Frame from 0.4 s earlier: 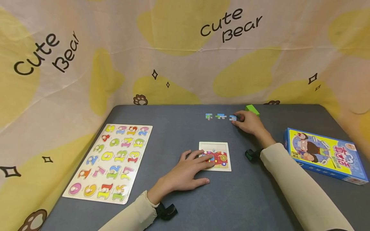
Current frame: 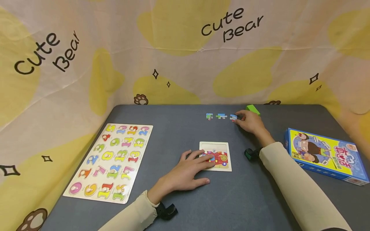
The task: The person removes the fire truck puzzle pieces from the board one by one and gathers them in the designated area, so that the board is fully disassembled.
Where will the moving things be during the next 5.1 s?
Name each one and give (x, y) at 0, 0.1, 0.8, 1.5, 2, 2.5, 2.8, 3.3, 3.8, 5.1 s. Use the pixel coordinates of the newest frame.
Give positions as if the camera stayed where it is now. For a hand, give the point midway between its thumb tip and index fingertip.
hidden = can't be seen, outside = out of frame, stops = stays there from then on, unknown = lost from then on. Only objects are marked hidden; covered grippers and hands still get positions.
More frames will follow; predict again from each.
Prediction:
right hand: (233, 117) (233, 117) (229, 124) (211, 150) (210, 153) (206, 155) stops

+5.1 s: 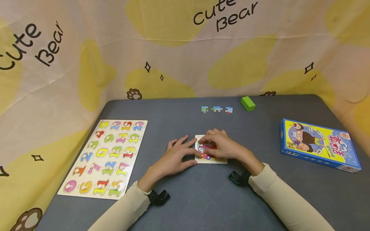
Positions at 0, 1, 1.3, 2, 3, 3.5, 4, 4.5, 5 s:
red and white truck front puzzle piece: (202, 148) (207, 123) (207, 122) (205, 120) stops
right hand: (199, 148) (205, 123) (205, 122) (206, 121) (206, 118) (212, 131) (210, 142) (208, 148) (208, 151)

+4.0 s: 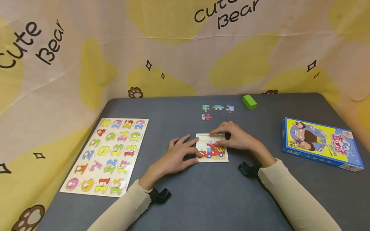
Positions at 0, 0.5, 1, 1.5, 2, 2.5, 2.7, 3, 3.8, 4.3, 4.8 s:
right hand: (211, 141) (209, 147) stops

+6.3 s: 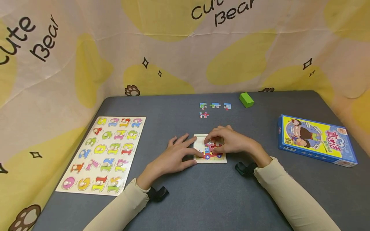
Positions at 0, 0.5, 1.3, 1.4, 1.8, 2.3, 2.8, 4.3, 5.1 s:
red puzzle piece with blue window: (209, 148) (209, 148) (209, 147) (209, 146) (213, 139) (219, 126) (218, 121) (216, 116) (216, 116)
right hand: (207, 149) (206, 149) (206, 148) (206, 147) (209, 139) (216, 127) (215, 121) (213, 116) (214, 143)

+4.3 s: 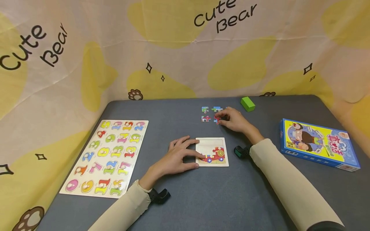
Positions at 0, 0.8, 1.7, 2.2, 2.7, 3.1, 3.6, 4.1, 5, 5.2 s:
red puzzle piece with yellow hose reel: (220, 152) (220, 152) (220, 151) (220, 151) (219, 151) (219, 150) (221, 145) (228, 135) (229, 121) (230, 121)
right hand: (215, 119) (216, 146) (216, 152) (216, 152) (216, 152) (216, 151) (218, 146) (225, 136) (229, 120) (230, 120)

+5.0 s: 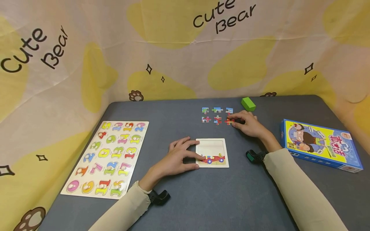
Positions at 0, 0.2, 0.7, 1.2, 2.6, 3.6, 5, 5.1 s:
right hand: (229, 121) (230, 120) (231, 120) (231, 118) (205, 155) (203, 158) stops

